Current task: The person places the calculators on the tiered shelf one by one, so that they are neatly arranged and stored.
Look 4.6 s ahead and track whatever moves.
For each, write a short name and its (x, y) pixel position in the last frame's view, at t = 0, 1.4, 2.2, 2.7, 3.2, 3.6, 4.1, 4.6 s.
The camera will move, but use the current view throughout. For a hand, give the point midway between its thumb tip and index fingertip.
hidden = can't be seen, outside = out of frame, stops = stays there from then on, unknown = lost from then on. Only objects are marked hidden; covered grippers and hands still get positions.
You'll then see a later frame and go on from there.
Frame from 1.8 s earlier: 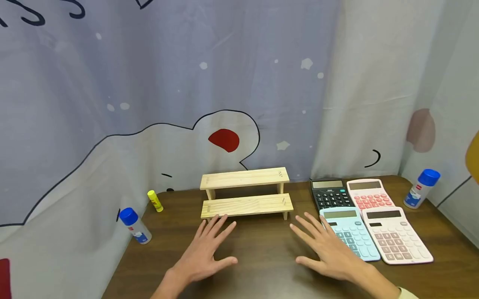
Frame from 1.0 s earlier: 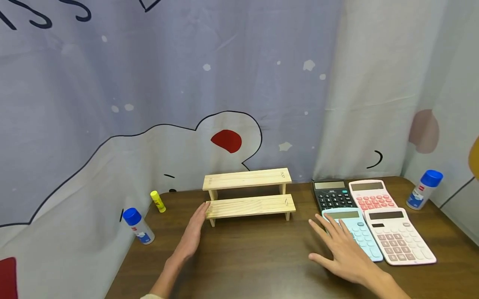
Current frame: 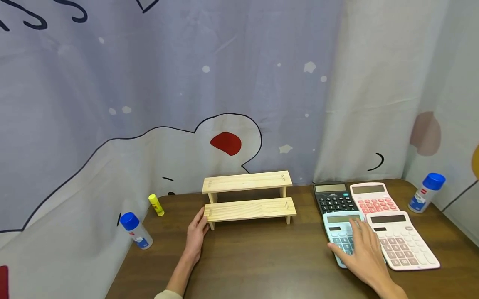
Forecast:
light blue calculator: (351, 238) (329, 238) (303, 243) (279, 252) (261, 251) (254, 241) (248, 212) (239, 200)
right hand: (335, 229) (316, 240) (293, 248) (270, 260) (253, 260) (246, 249) (241, 222) (235, 208)

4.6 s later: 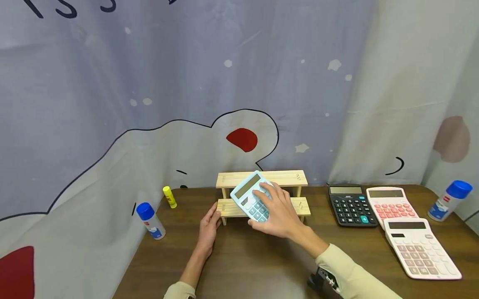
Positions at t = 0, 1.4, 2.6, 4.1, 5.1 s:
light blue calculator: (255, 197) (241, 177) stops
right hand: (249, 205) (233, 182) (252, 186) (250, 192) (256, 190)

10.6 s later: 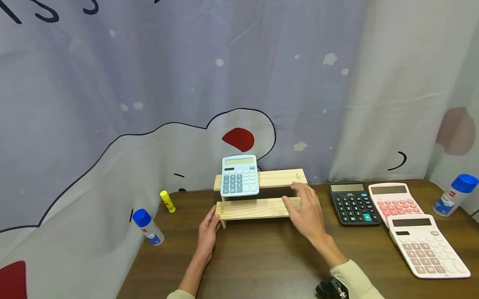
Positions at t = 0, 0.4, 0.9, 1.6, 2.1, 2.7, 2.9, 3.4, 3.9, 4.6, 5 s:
black calculator: (354, 203) (354, 203) (354, 203) (353, 203) (343, 202) (341, 201) (342, 200) (342, 191) (328, 186) (308, 180) (300, 178)
right hand: (284, 192) (311, 193) (329, 200) (338, 205) (333, 207) (335, 206) (337, 203) (334, 197) (321, 194) (303, 188) (296, 186)

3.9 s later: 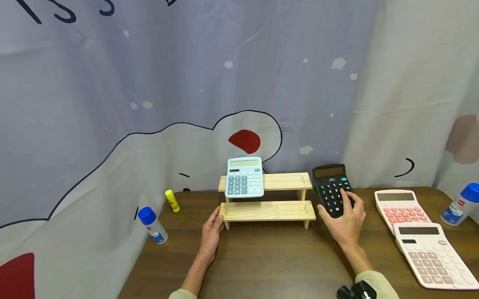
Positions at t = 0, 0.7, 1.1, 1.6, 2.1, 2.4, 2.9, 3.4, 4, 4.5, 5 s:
black calculator: (334, 190) (313, 183) (305, 181) (299, 180) (299, 179) (300, 179) (300, 179) (295, 179) stops
right hand: (326, 198) (308, 192) (301, 189) (294, 188) (302, 186) (312, 186) (314, 188) (310, 188) (311, 188) (310, 189) (307, 190)

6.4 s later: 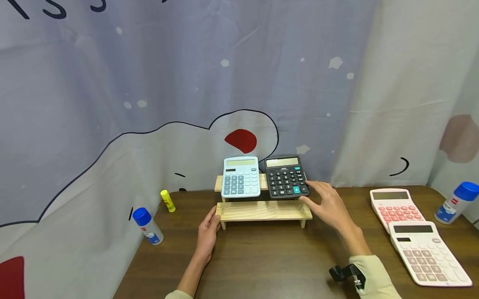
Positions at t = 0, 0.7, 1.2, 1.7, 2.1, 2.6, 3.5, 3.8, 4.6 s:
right hand: (300, 189) (302, 189) (300, 188) (297, 189) (296, 188) (295, 188) (310, 191) (314, 193) (335, 212)

